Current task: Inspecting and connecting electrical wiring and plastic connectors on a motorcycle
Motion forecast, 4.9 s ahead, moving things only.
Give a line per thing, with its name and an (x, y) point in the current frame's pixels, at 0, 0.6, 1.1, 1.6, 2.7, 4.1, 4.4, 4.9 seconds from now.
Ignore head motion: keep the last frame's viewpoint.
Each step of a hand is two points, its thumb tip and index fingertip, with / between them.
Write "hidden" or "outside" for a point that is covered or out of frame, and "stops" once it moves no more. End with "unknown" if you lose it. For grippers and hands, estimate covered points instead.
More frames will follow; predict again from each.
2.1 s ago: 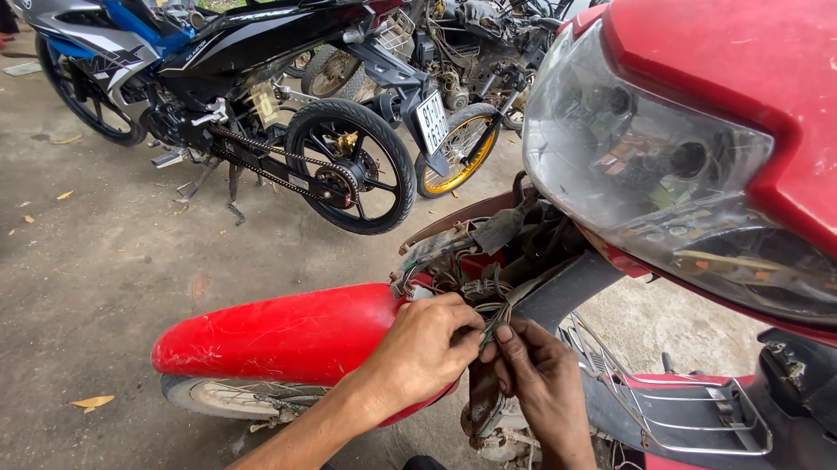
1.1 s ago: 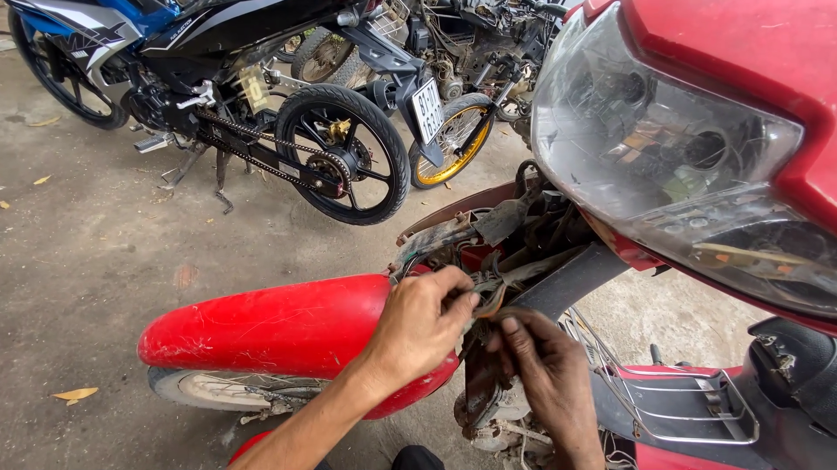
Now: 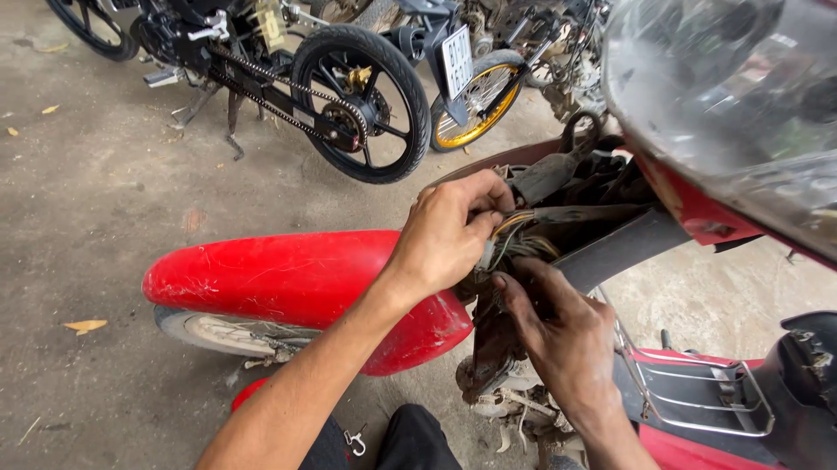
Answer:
white connector with multicolored wires: (487, 255) (473, 256) hidden hidden hidden hidden (530, 307) (548, 325)
left hand: (493, 218)/(510, 212) (486, 269)/(498, 223) (484, 229)/(479, 238) (498, 234)/(507, 213) (507, 208)/(524, 197) (527, 320)/(563, 317) (459, 298)/(484, 290) (470, 302)/(475, 301)
right hand: (501, 283)/(520, 265) (480, 286)/(486, 275) (486, 293)/(495, 277) (493, 296)/(497, 323) (488, 281)/(493, 323) unknown

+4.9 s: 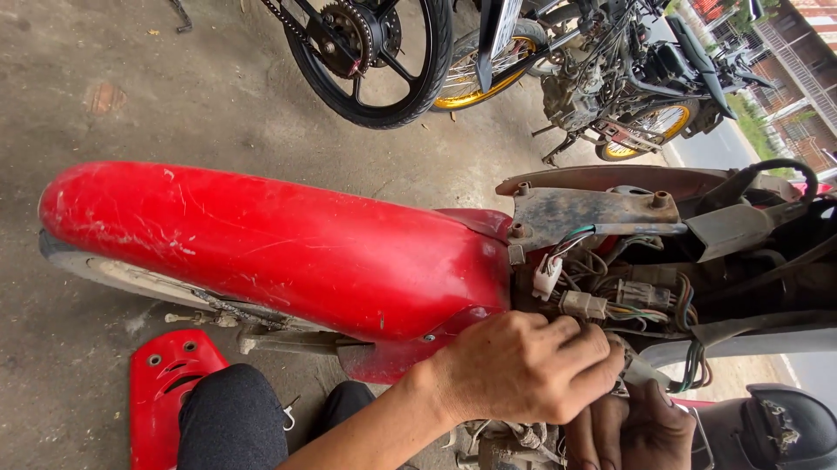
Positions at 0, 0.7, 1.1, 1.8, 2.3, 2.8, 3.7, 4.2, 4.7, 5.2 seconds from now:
white connector with multicolored wires: (643, 375) (640, 369) (628, 355) (621, 359) (627, 355) (598, 360) (595, 364) (601, 368) (605, 373) (604, 375)
left hand: (605, 345)/(609, 345) (611, 336)/(594, 323) (639, 370)/(636, 332) (645, 374)/(654, 348) (703, 376)/(668, 352) (613, 373)/(600, 348) (619, 299)/(621, 281) (600, 310)/(597, 303) (592, 303)/(622, 290) (586, 298)/(618, 285)
right hand: (653, 393)/(612, 403) (654, 386)/(604, 344) (616, 402)/(600, 349) (683, 361)/(652, 357) (675, 366)/(649, 344) (668, 373)/(645, 376) (658, 370)/(639, 367) (670, 373)/(636, 366) (672, 382)/(638, 376) (670, 384)/(636, 382)

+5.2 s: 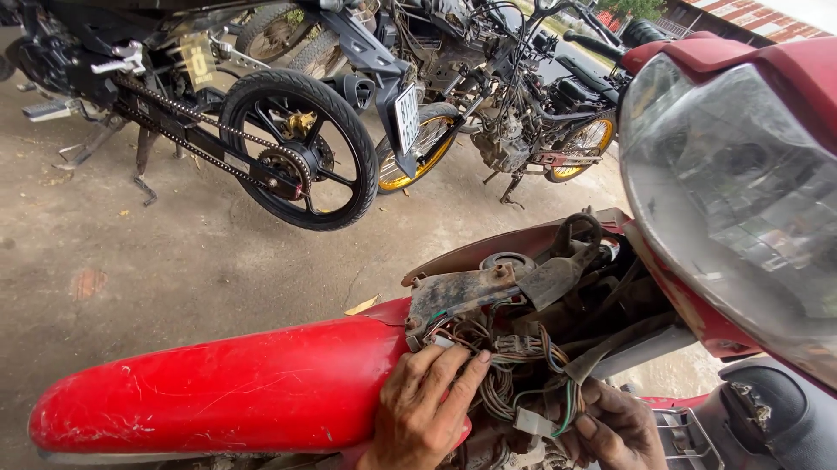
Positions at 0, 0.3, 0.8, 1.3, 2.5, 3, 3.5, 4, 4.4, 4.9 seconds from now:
white connector with multicolored wires: (534, 423) (526, 420) (524, 417) (506, 406) hidden hidden hidden hidden (629, 464) (621, 449)
small black connector with wires: hidden hidden hidden hidden hidden hidden hidden (505, 425) (479, 397) (480, 389)
left hand: (471, 368)/(483, 353) (483, 411)/(487, 407) (487, 431)/(485, 399) (489, 408)/(485, 385) (492, 402)/(483, 411) (498, 390)/(486, 398) (492, 388)/(492, 397) (514, 439)/(494, 400) (491, 403)/(488, 372) (473, 387)/(471, 379)
right hand: (580, 416)/(562, 420) (579, 415)/(566, 424) (574, 411)/(562, 428) (587, 442)/(589, 420) (495, 410)/(526, 399) (491, 452)/(524, 407) (520, 455)/(521, 402) outside/(574, 447) outside/(626, 442) outside/(630, 432)

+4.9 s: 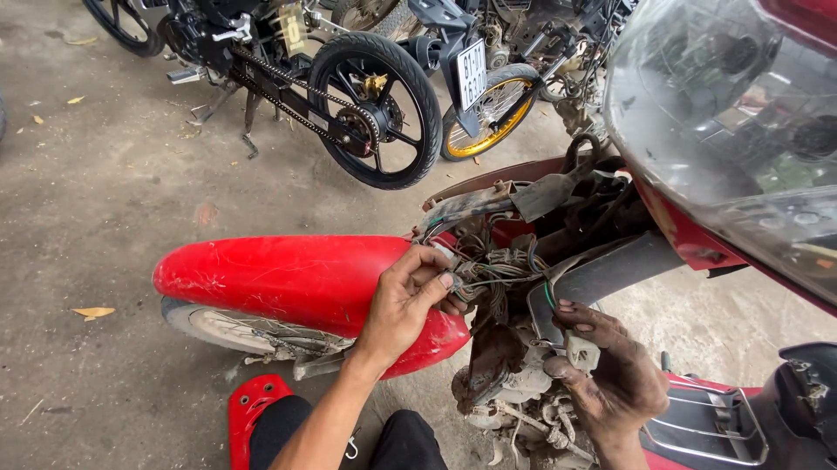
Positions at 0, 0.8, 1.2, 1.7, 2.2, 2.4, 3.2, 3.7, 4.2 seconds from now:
white connector with multicolored wires: (582, 352) (561, 350) (509, 338) (480, 314) (484, 317) (491, 324) (493, 322) (484, 279) (485, 289)
small black connector with wires: (456, 281) (444, 292) (449, 295) (448, 298) (446, 294) (447, 293) hidden hidden hidden
left hand: (450, 277)/(450, 272) (434, 289)/(445, 282) (438, 296)/(446, 286) (441, 300)/(452, 288) (438, 298)/(449, 281) (438, 296)/(449, 278) (517, 328)/(501, 298) (496, 252)/(496, 248) (507, 241)/(514, 257)
right hand: (549, 367)/(585, 331) (538, 356)/(570, 333) (502, 367)/(528, 330) (501, 337)/(494, 317) (483, 325)/(495, 302) (479, 326)/(498, 317) (488, 325)/(507, 324) (545, 305)/(563, 282) (561, 248)/(556, 223)

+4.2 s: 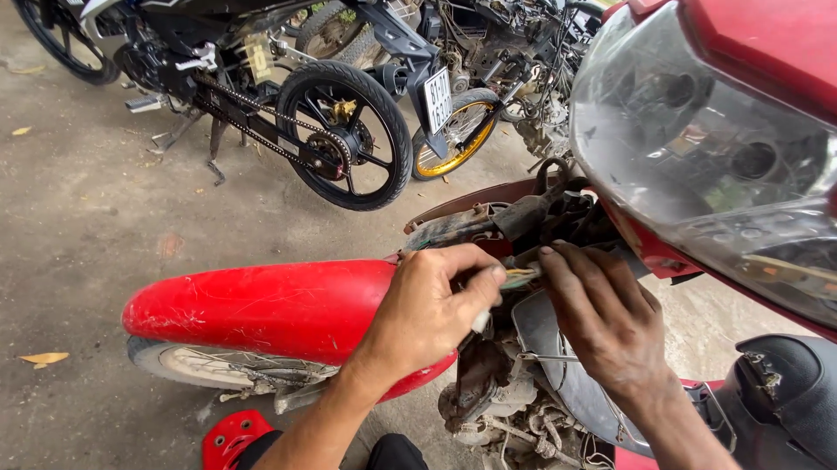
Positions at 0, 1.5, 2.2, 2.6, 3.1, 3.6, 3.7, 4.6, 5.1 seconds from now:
white connector with multicolored wires: (480, 317) (551, 353) (615, 341) (633, 347) (628, 344) (598, 329) (600, 331) (605, 340) (606, 346)
left hand: (503, 272)/(508, 286) (524, 282)/(523, 266) (531, 270)/(529, 272) (523, 278)/(527, 283) (534, 296)/(526, 304) (532, 304)/(528, 304) (533, 303)/(531, 302) (545, 280)/(540, 279) (546, 281)/(546, 270)
right hand: (550, 275)/(545, 252) (557, 267)/(549, 256) (581, 282)/(584, 284) (597, 287)/(605, 289) (590, 294)/(597, 295) (570, 283)/(581, 279) (573, 283)/(582, 282) (578, 287)/(581, 289) (578, 292)/(577, 292)

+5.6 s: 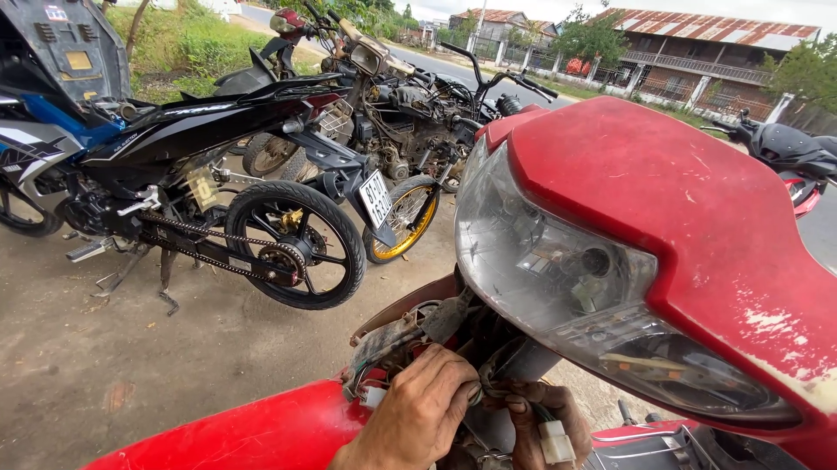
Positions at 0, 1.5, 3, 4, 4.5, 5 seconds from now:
white connector with multicolored wires: (556, 443) (547, 412) outside (470, 456) (458, 450) (451, 452)
left hand: (471, 382)/(476, 381) (470, 392)/(471, 390) (384, 422)/(392, 417) outside/(409, 425) outside outside/(414, 466)
right hand: (514, 393)/(513, 397) (499, 370)/(503, 376) (436, 445)/(420, 427) (461, 463)/(447, 451) outside outside/(455, 468)

